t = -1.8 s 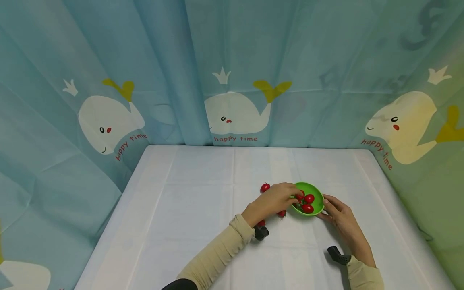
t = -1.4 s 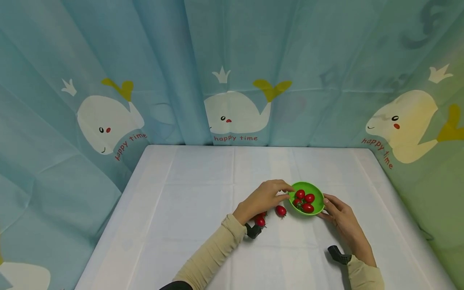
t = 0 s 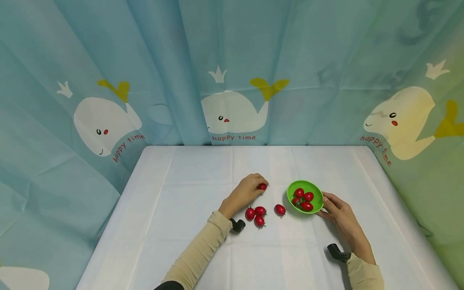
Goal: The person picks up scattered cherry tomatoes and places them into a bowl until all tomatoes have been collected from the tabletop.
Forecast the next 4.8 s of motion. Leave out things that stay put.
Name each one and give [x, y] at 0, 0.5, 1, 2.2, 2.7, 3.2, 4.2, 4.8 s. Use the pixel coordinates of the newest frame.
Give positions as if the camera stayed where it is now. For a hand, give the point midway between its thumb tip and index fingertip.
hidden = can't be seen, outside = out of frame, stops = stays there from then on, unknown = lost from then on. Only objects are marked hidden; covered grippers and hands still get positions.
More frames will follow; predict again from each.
red cherry tomato: [262, 187] [263, 185] [275, 187] [305, 199] stops
left hand: [267, 188] [268, 187] [279, 189] [307, 200] [308, 203] [308, 200] [293, 198] [276, 203]

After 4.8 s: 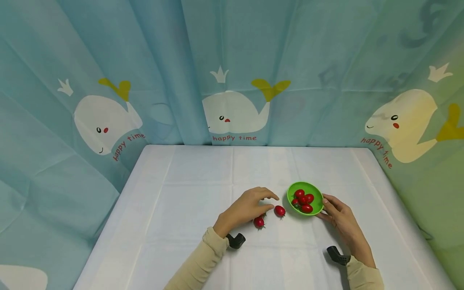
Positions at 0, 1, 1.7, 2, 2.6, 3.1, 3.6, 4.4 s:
red cherry tomato: hidden [250, 214] [249, 213] [249, 208] [260, 200] [274, 195] [291, 197] [297, 202]
left hand: [276, 204] [254, 217] [251, 215] [252, 210] [262, 202] [277, 198] [294, 200] [300, 204]

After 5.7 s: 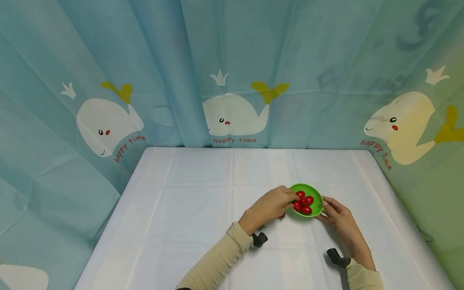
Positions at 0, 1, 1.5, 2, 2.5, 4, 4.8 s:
red cherry tomato: [258, 224] [258, 224] [258, 224] [258, 226] [257, 225] [258, 210] [282, 196]
left hand: [297, 205] [277, 210] [266, 214] [262, 223] [262, 227] [260, 213] [285, 199]

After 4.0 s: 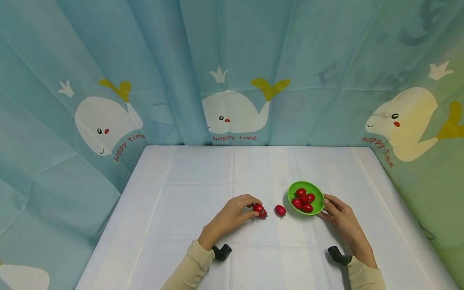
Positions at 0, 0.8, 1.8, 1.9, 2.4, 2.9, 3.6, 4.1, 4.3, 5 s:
red cherry tomato: [258, 209] [283, 194] [298, 190] [299, 190] [302, 189] [305, 189] [308, 191] stops
left hand: [261, 211] [286, 197] [302, 193] [303, 192] [304, 191] [305, 191] [305, 190] [304, 190] [303, 191] [294, 194]

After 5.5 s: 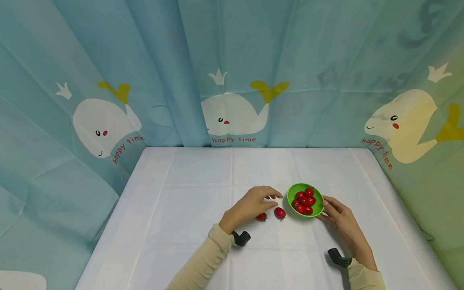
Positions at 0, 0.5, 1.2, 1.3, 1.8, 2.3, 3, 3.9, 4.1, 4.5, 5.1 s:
red cherry tomato: [261, 217] [261, 217] [260, 215] [260, 215] [261, 217] [264, 214] [276, 205] [295, 191] [299, 191] stops
left hand: [280, 202] [266, 207] [260, 216] [260, 217] [262, 219] [266, 215] [276, 207] [297, 192] [300, 193] stops

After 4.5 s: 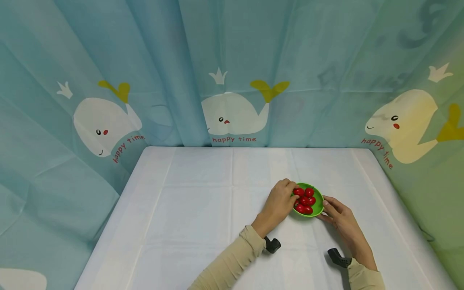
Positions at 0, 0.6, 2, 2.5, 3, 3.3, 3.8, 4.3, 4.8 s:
red cherry tomato: [280, 213] [280, 213] [280, 213] [279, 213] [279, 214] [280, 214] [283, 210] [293, 202] [305, 200]
left hand: [298, 193] [298, 196] [287, 203] [282, 214] [282, 217] [282, 217] [285, 214] [295, 205] [308, 202]

